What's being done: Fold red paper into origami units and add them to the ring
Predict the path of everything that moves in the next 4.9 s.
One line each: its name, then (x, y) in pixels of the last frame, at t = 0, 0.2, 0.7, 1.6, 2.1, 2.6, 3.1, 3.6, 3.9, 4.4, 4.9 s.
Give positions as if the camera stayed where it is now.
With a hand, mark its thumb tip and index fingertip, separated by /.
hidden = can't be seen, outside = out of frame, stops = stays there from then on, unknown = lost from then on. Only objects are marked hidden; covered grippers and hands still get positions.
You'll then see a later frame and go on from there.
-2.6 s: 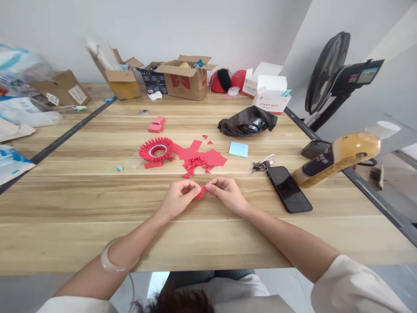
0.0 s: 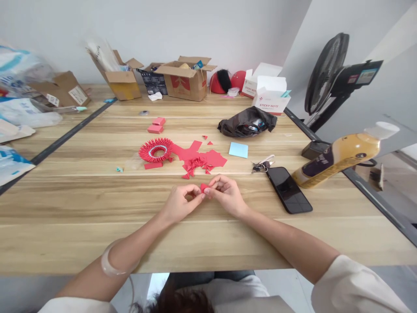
small folded red paper piece: (204, 188) (203, 189) (202, 186) (204, 190) (204, 192) (205, 195) (204, 198) (204, 197) (205, 195) (201, 186) (202, 186)
left hand: (205, 195)/(203, 201) (199, 193)/(199, 197) (199, 190)/(200, 186) (204, 192)/(204, 190) (203, 190)/(205, 193) (203, 192)/(205, 196) (203, 193)/(205, 198) (202, 192)/(204, 198) (203, 192)/(206, 193) (198, 186)/(201, 185) (201, 189)/(200, 186)
right hand: (205, 190)/(210, 187) (208, 184)/(206, 191) (203, 192)/(204, 196) (206, 188)/(206, 190) (208, 187)/(206, 189) (206, 193)/(206, 191) (206, 194)/(206, 193) (205, 191)/(205, 195) (206, 189)/(205, 194) (207, 188)/(206, 185) (205, 191)/(202, 192)

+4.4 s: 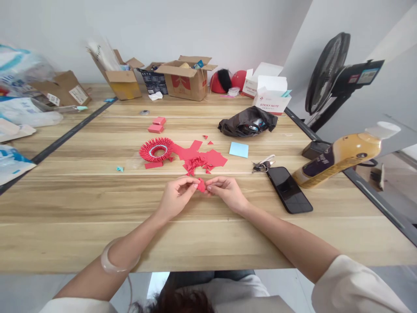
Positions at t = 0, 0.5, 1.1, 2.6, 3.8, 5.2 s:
left hand: (198, 186)/(201, 185) (201, 189)/(201, 186) (204, 191)/(203, 191) (205, 191)/(201, 188) (205, 193)/(204, 189) (202, 187)/(203, 189)
right hand: (207, 187)/(206, 185) (205, 191)/(202, 191) (206, 188)/(206, 191) (205, 192)/(208, 197) (205, 190)/(203, 191) (205, 191)/(202, 191)

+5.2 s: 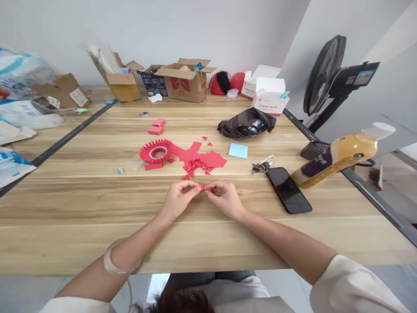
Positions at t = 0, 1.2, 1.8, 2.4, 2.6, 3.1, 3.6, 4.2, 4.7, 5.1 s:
left hand: (203, 188)/(203, 190) (203, 189)/(198, 188) (202, 192)/(196, 184) (204, 192)/(199, 190) (203, 194)/(199, 189) (204, 193)/(198, 194) (205, 194)/(202, 191) (200, 192)/(202, 193) (198, 194)/(200, 196) (200, 194)/(199, 196)

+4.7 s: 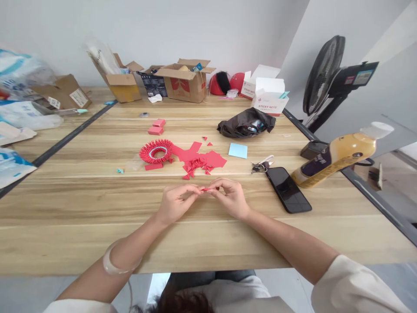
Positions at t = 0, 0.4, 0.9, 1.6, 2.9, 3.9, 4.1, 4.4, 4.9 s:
small folded red paper piece: (203, 190) (203, 190) (203, 194) (211, 184) hidden hidden hidden hidden hidden
red paper rectangle: (154, 167) (154, 167) (154, 167) (154, 166) (209, 182) (202, 195) (201, 195) (200, 198) (203, 193)
red origami ring: (157, 152) (157, 152) (157, 152) (155, 150) (161, 144) stops
left hand: (198, 193)/(200, 196) (200, 194)/(199, 196) (201, 195)/(201, 198) (156, 170)/(151, 166) (201, 192)/(201, 195) (202, 193)/(202, 199) (201, 191)/(202, 197) (203, 196)/(202, 198) (202, 192)/(203, 192)
right hand: (208, 192)/(207, 192) (207, 192)/(207, 193) (206, 195)/(202, 195) (210, 188)/(207, 188) (207, 187)/(206, 192) (205, 194)/(205, 193) (205, 196)/(203, 197) (202, 201)/(203, 195) (206, 197)/(208, 190)

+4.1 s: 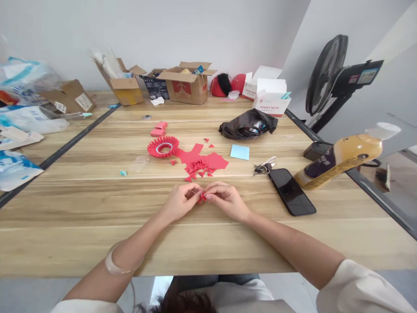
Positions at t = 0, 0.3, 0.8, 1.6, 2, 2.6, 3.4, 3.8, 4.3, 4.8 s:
left hand: (203, 193)/(204, 199) (205, 198)/(204, 200) (204, 194)/(205, 193) (206, 196)/(208, 194) (203, 194)/(205, 195) (201, 192)/(204, 193) (202, 192)/(205, 194) (204, 192)/(206, 195) (206, 195)/(204, 190) (205, 194)/(203, 191)
right hand: (207, 198)/(205, 199) (205, 203)/(206, 197) (208, 199)/(210, 192) (207, 196)/(211, 194) (209, 194)/(208, 196) (210, 192)/(209, 191) (209, 193)/(209, 192) (210, 192)/(211, 190) (206, 202)/(204, 190) (206, 203)/(204, 190)

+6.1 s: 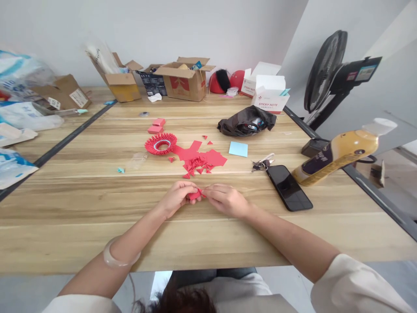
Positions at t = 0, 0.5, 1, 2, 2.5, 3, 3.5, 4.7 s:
red paper rectangle: (195, 196) (196, 197) (197, 197) (203, 197) (199, 186) (201, 185) stops
right hand: (209, 198)/(198, 199) (208, 200)/(197, 200) (209, 201)/(199, 200) (206, 189)/(205, 193) (210, 193)/(201, 188) (207, 190)/(206, 190) (206, 189)/(210, 189) (205, 190)/(206, 194)

